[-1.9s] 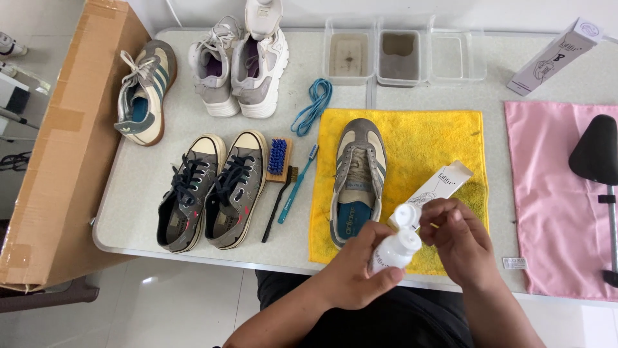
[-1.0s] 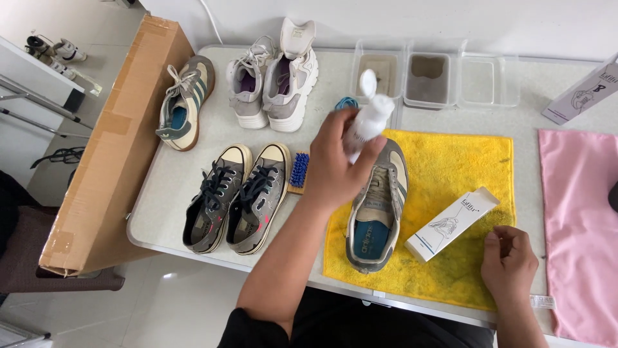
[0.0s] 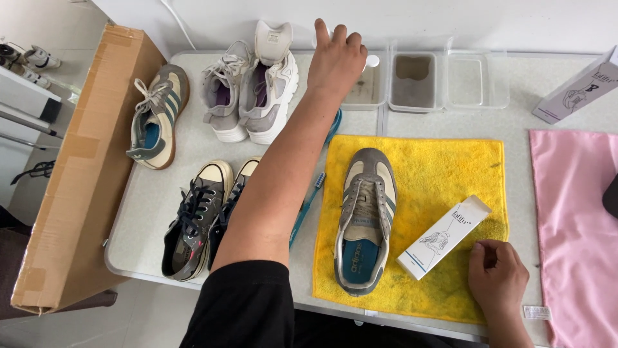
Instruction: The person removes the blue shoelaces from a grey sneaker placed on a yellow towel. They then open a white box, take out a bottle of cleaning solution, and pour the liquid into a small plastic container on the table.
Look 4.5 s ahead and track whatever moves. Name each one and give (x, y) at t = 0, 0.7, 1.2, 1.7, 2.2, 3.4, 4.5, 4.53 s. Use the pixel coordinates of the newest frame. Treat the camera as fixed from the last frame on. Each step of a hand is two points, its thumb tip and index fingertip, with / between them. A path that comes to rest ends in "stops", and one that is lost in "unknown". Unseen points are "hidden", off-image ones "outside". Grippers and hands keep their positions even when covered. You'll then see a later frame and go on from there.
white cleaning solution bottle: (357, 60) (366, 48) (344, 58) (373, 47) (349, 51) (360, 76) (341, 62) (340, 61)
left hand: (338, 59)/(348, 57) (343, 48)/(357, 47) (324, 54)/(335, 53) (349, 44)/(363, 46) (331, 53)/(342, 48) (345, 73)/(354, 69) (343, 75)/(336, 55) (341, 74)/(335, 52)

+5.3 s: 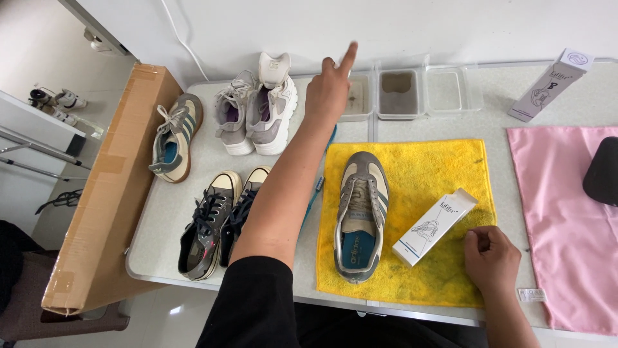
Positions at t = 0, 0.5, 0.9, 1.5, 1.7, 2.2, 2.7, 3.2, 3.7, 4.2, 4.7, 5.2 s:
white cleaning solution bottle: (379, 139) (432, 207) (472, 262) (527, 280) (612, 279) (579, 281) (553, 273) (467, 263) hidden hidden hidden hidden
white product box: (436, 224) (436, 224) (436, 224) (447, 218) (470, 233) (462, 261) (474, 273) (470, 266) (462, 265) (449, 268) (445, 267) (462, 275)
left hand: (344, 83)/(346, 48) (447, 216)/(410, 153) (491, 289)/(475, 221) (437, 248)/(434, 203) (449, 258)/(456, 219) (442, 278)/(458, 243) (459, 290)/(471, 253) (458, 282)/(456, 253) (455, 291)/(450, 260) (439, 289)/(441, 262) (451, 267)/(463, 256) (448, 272)/(462, 268)
right hand: (473, 237)/(470, 238) (470, 233)/(469, 230) (484, 273)/(477, 249) (519, 294)/(534, 269) (580, 289)/outside (549, 292)/(617, 278) (533, 281)/outside (475, 284)/(511, 268) (453, 280)/(456, 255) (447, 285)/(457, 268) (440, 292)/(444, 274) (462, 282)/(478, 269)

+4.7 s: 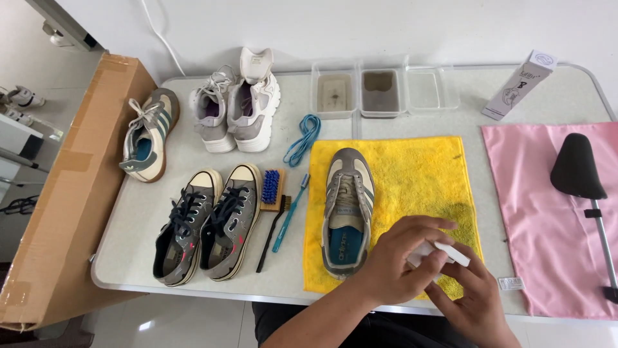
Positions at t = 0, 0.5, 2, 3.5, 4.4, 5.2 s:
white product box: (433, 255) (447, 262) (430, 254) (484, 152) (486, 147) (460, 183)
left hand: (441, 252)/(452, 242) (436, 259)/(449, 255) (431, 270)/(425, 227) (330, 233)/(325, 203) (327, 154)/(333, 149) (347, 158)/(348, 145)
right hand: (427, 281)/(430, 263) (447, 270)/(462, 256) (409, 277)/(448, 255) (500, 162)/(499, 163) (478, 169)/(500, 154) (438, 200)/(440, 188)

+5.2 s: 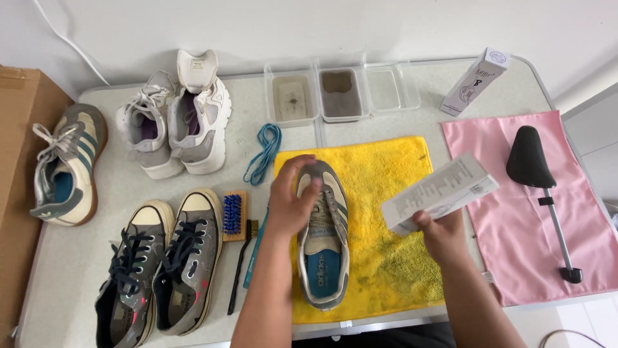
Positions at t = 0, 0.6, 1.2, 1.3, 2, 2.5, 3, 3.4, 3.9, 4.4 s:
white cleaning solution bottle: hidden hidden hidden hidden hidden (422, 253) (485, 276) (450, 318) (446, 327) (450, 338)
white product box: (438, 194) (387, 265) (371, 262) (370, 260) (373, 262) (369, 247) (400, 291) outside outside outside
left hand: (322, 181)/(320, 164) (364, 275)/(380, 255) (375, 275)/(381, 279) (373, 279)/(378, 287) (385, 293)/(386, 274) (386, 275)/(382, 256) (414, 306)/(394, 231) outside/(419, 310) (416, 344)/(421, 312) (410, 345)/(417, 327)
right hand: (419, 216)/(417, 198) (427, 278)/(410, 241) (421, 279)/(410, 244) (419, 279)/(408, 249) (411, 265)/(412, 249) (431, 262)/(424, 246) (494, 252)/(494, 226) (428, 330)/(421, 306) (423, 341)/(426, 295) (426, 339)/(415, 324)

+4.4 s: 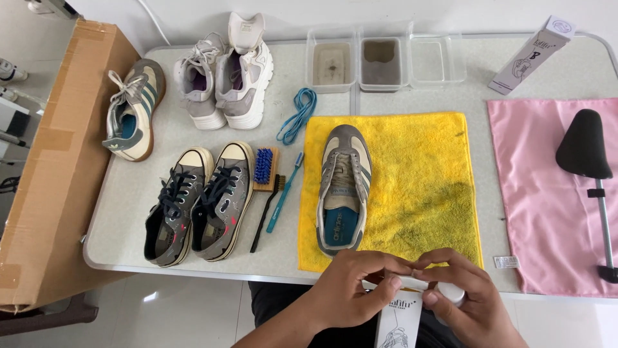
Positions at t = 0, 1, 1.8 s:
white cleaning solution bottle: (448, 294) (452, 295) (450, 252)
white product box: (400, 321) (402, 322) (473, 131)
left hand: (402, 280)/(414, 273) (408, 294)/(412, 283) (487, 124)/(484, 86)
right hand: (425, 292)/(416, 278) (424, 305)/(419, 287) (436, 264)/(452, 238)

